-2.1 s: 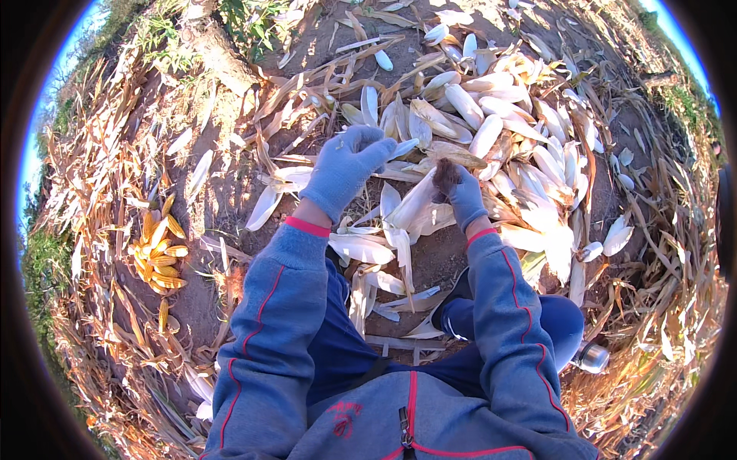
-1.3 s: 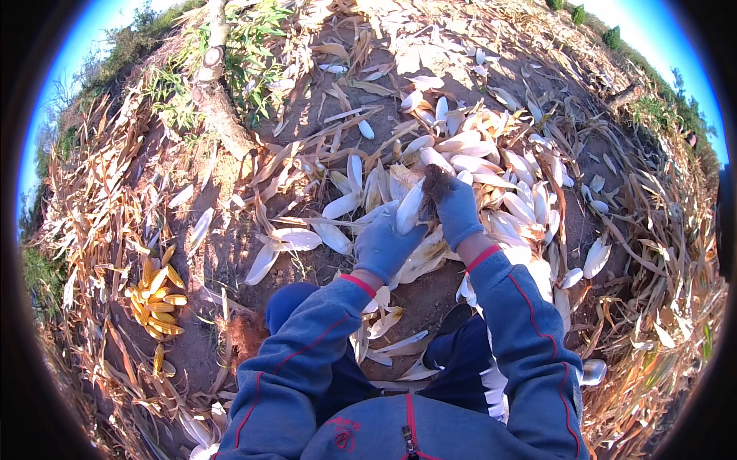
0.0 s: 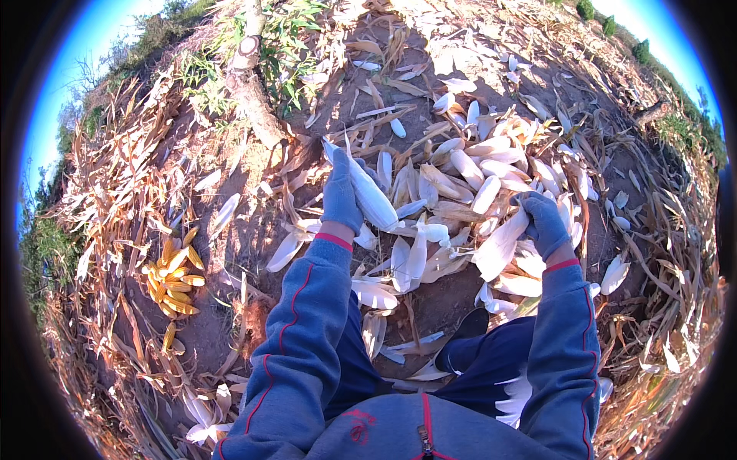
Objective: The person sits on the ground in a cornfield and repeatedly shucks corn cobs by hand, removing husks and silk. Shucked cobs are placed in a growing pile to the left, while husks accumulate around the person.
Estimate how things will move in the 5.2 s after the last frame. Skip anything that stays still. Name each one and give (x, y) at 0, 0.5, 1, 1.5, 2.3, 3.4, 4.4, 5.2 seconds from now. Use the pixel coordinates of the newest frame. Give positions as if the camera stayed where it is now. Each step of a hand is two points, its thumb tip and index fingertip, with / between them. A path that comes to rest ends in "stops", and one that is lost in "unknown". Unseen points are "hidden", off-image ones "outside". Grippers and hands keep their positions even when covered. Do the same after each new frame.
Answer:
yellow corn cob with white husk: (368, 193) (417, 221) (426, 224) (432, 212) (346, 173) (395, 204) (422, 203) (444, 199)
tuft of brown corn silk: hidden hidden (435, 177) (428, 173) (289, 153) (353, 168) (378, 178) (387, 190)
curled white corn husk: (500, 245) (455, 302) stops
left hand: (337, 153)/(365, 165) (424, 194)/(429, 202) (442, 203)/(438, 202) (439, 192)/(439, 189) (323, 154)/(328, 151) (369, 167)/(375, 170) (386, 176)/(401, 188) (386, 176)/(402, 191)
right hand: (522, 199)/(510, 199) (452, 194)/(450, 197) (452, 194)/(448, 199) (454, 192)/(448, 196) (518, 220)/(524, 228) (489, 207)/(499, 201) (427, 233)/(435, 195) (461, 194)/(461, 192)

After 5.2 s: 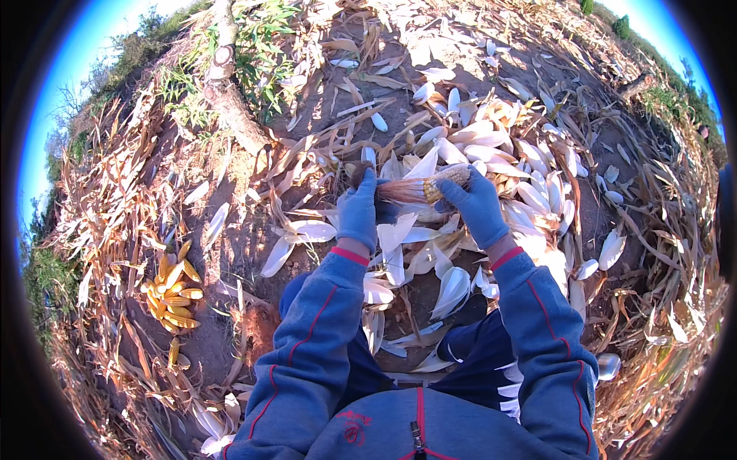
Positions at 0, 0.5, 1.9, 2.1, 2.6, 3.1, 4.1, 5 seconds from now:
yellow corn cob with white husk: (426, 187) (453, 180) (496, 169) (491, 174) (479, 179) (477, 183) (461, 189) (451, 180)
tuft of brown corn silk: (368, 184) (370, 187) (261, 325) hidden hidden hidden hidden hidden
left hand: (366, 170)/(384, 183) (353, 168)/(367, 182) (273, 340)/(266, 340) (265, 351)/(249, 352) (268, 356)/(241, 359) (288, 390)/(281, 394) (302, 425)/(302, 429) (404, 211)/(397, 223)
right hand: (442, 181)/(443, 178) (472, 170)/(470, 165) (516, 158)/(518, 146) (514, 160)/(513, 149) (495, 167)/(496, 155) (490, 174)/(491, 159) (474, 177)/(475, 163) (481, 175)/(484, 163)

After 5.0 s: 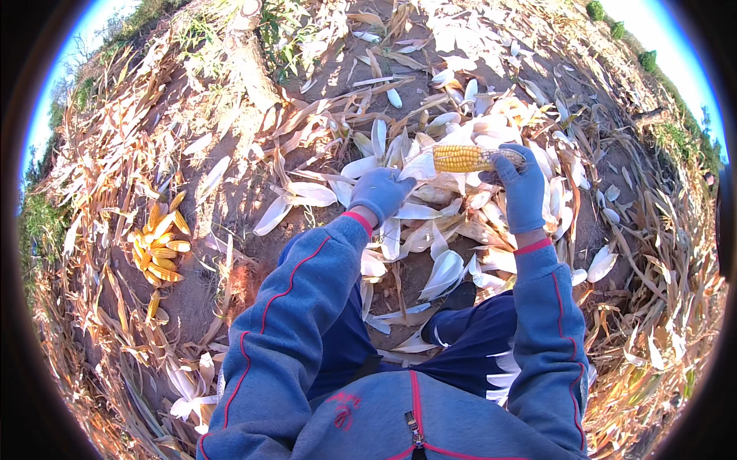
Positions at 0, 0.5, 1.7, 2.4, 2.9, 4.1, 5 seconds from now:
yellow corn cob with white husk: (466, 159) (476, 150) (422, 175) (451, 196) (459, 202) hidden hidden
flat white husk leaf: (417, 168) (379, 157) hidden (407, 171) stops
bunch of white husk leaves: hidden hidden (476, 148) (494, 131) (462, 139) hidden hidden
left hand: (414, 182)/(404, 193) (410, 223)/(403, 200) (437, 194)/(425, 175) (454, 221)/(444, 191) (445, 200)/(447, 190) (355, 127)/(364, 121) (386, 137)/(390, 137)
right hand: (498, 159)/(501, 148) (500, 167)/(507, 160) (535, 140)/(526, 139) (485, 142)/(473, 152) (473, 158)/(468, 163) (529, 280)/(533, 268) (437, 233)/(448, 242)

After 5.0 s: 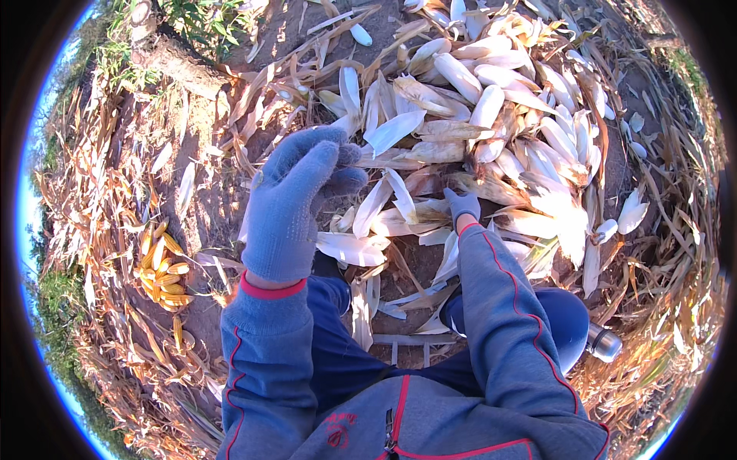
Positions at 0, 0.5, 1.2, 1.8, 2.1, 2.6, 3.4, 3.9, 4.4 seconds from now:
corn ear with pale tan husk: (428, 212) (413, 213) (411, 212) (388, 213) (387, 218) (400, 241) (384, 192) (381, 184) (408, 195)
pale husk with stem: hidden hidden hidden hidden hidden (419, 306) (427, 279) (439, 295) (439, 295)
left hand: (326, 146)/(338, 134) (325, 152)/(338, 142) (402, 182)/(387, 181) (377, 208)/(371, 200) (393, 202)/(391, 198) (402, 202)/(404, 191) (375, 160)/(377, 161) (377, 181)/(383, 174) (354, 151)/(372, 151)
right hand: (446, 191)/(461, 198) (427, 206)/(431, 209) (400, 230)/(400, 218) (395, 224)/(400, 210) (401, 207)/(409, 194) (420, 214)/(415, 187) (425, 255)/(421, 237) (437, 236)/(451, 178) (397, 226)/(404, 168)

